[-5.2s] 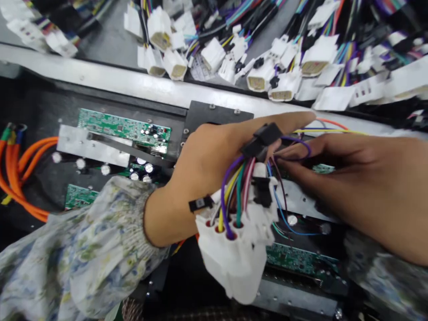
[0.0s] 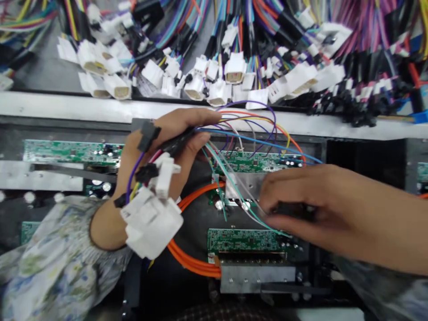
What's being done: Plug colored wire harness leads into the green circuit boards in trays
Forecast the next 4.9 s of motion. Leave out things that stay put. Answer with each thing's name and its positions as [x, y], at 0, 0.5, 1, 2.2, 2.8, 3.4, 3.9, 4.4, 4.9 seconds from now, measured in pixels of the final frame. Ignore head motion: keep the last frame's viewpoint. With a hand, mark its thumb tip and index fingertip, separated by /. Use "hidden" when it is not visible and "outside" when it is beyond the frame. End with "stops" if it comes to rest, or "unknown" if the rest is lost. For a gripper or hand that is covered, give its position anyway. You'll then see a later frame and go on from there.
multicolored wire harness with white connectors: [191, 147] [189, 146] [189, 140] [191, 143] [192, 142] [192, 146] [192, 143] [190, 144] [194, 139]
left hand: [202, 132]/[216, 116] [199, 136]/[218, 112] [195, 132]/[211, 108] [209, 134]/[213, 121] [206, 136]/[217, 125] [208, 136]/[213, 122] [209, 138]/[212, 121] [208, 137]/[213, 119] [190, 143]/[203, 135]
right hand: [255, 206]/[259, 218] [257, 156]/[258, 160] [260, 161]/[259, 164] [269, 154]/[272, 154] [262, 156]/[266, 155] [291, 166]/[290, 158] [264, 157]/[270, 161] [253, 184]/[242, 172] [231, 157]/[236, 155]

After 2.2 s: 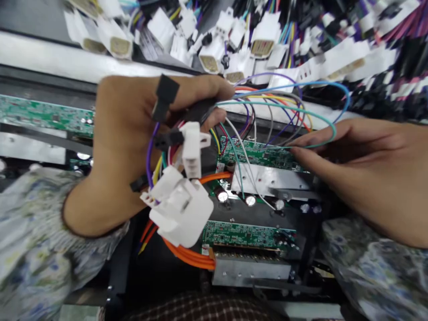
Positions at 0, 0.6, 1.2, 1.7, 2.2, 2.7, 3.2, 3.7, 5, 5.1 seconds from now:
multicolored wire harness with white connectors: [204, 116] [210, 111] [206, 116] [197, 116] [216, 114] [225, 115] [226, 118] [222, 113] [213, 109] [212, 109]
left hand: [227, 107]/[232, 93] [223, 110]/[237, 99] [227, 109]/[233, 94] [226, 114]/[231, 93] [226, 111]/[235, 89] [197, 121]/[213, 115] unknown
right hand: [288, 145]/[290, 146] [279, 146]/[281, 146] [315, 161]/[310, 153] [280, 148]/[285, 154] [268, 176]/[255, 162] [242, 143]/[248, 143] [237, 149]/[246, 145] [234, 144]/[244, 142] [407, 52]/[392, 58] [422, 45]/[419, 39]

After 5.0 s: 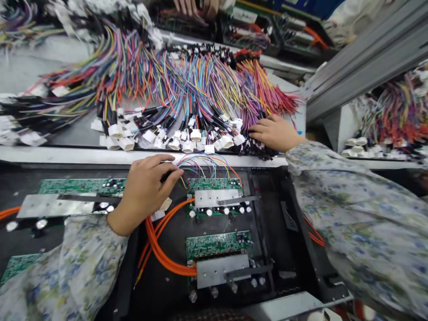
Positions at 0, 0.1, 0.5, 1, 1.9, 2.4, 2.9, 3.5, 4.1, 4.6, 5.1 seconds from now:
pink and purple wire harness with black connectors: [259, 138] [260, 138] [336, 82] [205, 213] [168, 180] [157, 176] [169, 169] [173, 172] [172, 170] [175, 169] [180, 183]
left hand: [181, 169]/[179, 171] [180, 169]/[179, 171] [175, 164]/[173, 153] [242, 205]/[245, 215] [190, 178]/[196, 174] unknown
right hand: [251, 137]/[248, 138] [252, 135]/[252, 132] [328, 80]/[320, 70] [264, 216]/[245, 190] [237, 179]/[235, 180] [238, 177]/[236, 176] [224, 183]/[223, 177] [205, 179]/[204, 178] [204, 180]/[203, 182] [206, 180]/[205, 182] [219, 185]/[217, 187]

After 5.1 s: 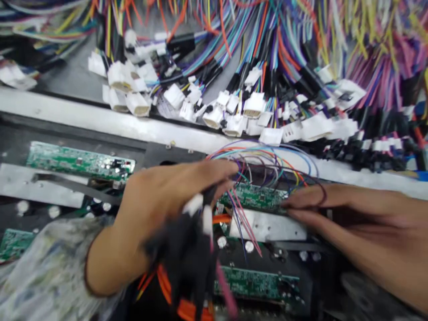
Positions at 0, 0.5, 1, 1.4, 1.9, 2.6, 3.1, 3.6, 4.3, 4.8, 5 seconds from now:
pink and purple wire harness with black connectors: [211, 196] [191, 178] [208, 182] [203, 174] [202, 165] [201, 164] [191, 180] [200, 171] [223, 166] stops
left hand: [227, 181]/[233, 170] [221, 170]/[228, 168] [233, 189]/[241, 183] [218, 176]/[229, 167] [216, 172]/[222, 158] [219, 169]/[226, 146] unknown
right hand: [284, 217]/[282, 222] [267, 194]/[262, 200] [264, 214]/[245, 196] [286, 215]/[280, 216] [254, 191]/[255, 193] [259, 225]/[252, 217] [263, 197]/[261, 204] unknown

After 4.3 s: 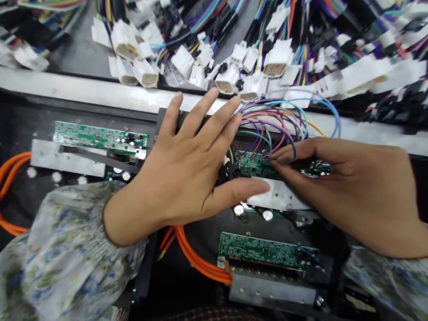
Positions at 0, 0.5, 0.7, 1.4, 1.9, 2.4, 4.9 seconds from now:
pink and purple wire harness with black connectors: [244, 125] [241, 125] [241, 124] [235, 114] stops
wire harness with blue connector: hidden hidden hidden hidden hidden [281, 260] [220, 150]
left hand: [266, 192]/[246, 121] [229, 177]/[245, 116] [252, 193]/[241, 115] unknown
right hand: [277, 158]/[278, 163] [276, 162]/[276, 166] [280, 168]/[275, 170] unknown

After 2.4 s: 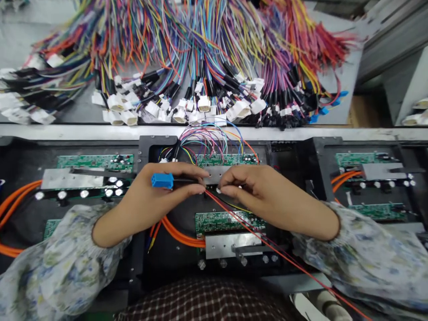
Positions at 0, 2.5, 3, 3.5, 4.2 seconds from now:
wire harness with blue connector: [201, 185] [173, 148] [183, 150] [178, 148] [174, 147]
right hand: [219, 191]/[218, 195] [267, 165]/[270, 165] [268, 165]/[271, 166] [225, 179]/[217, 172] [203, 157]/[202, 158]

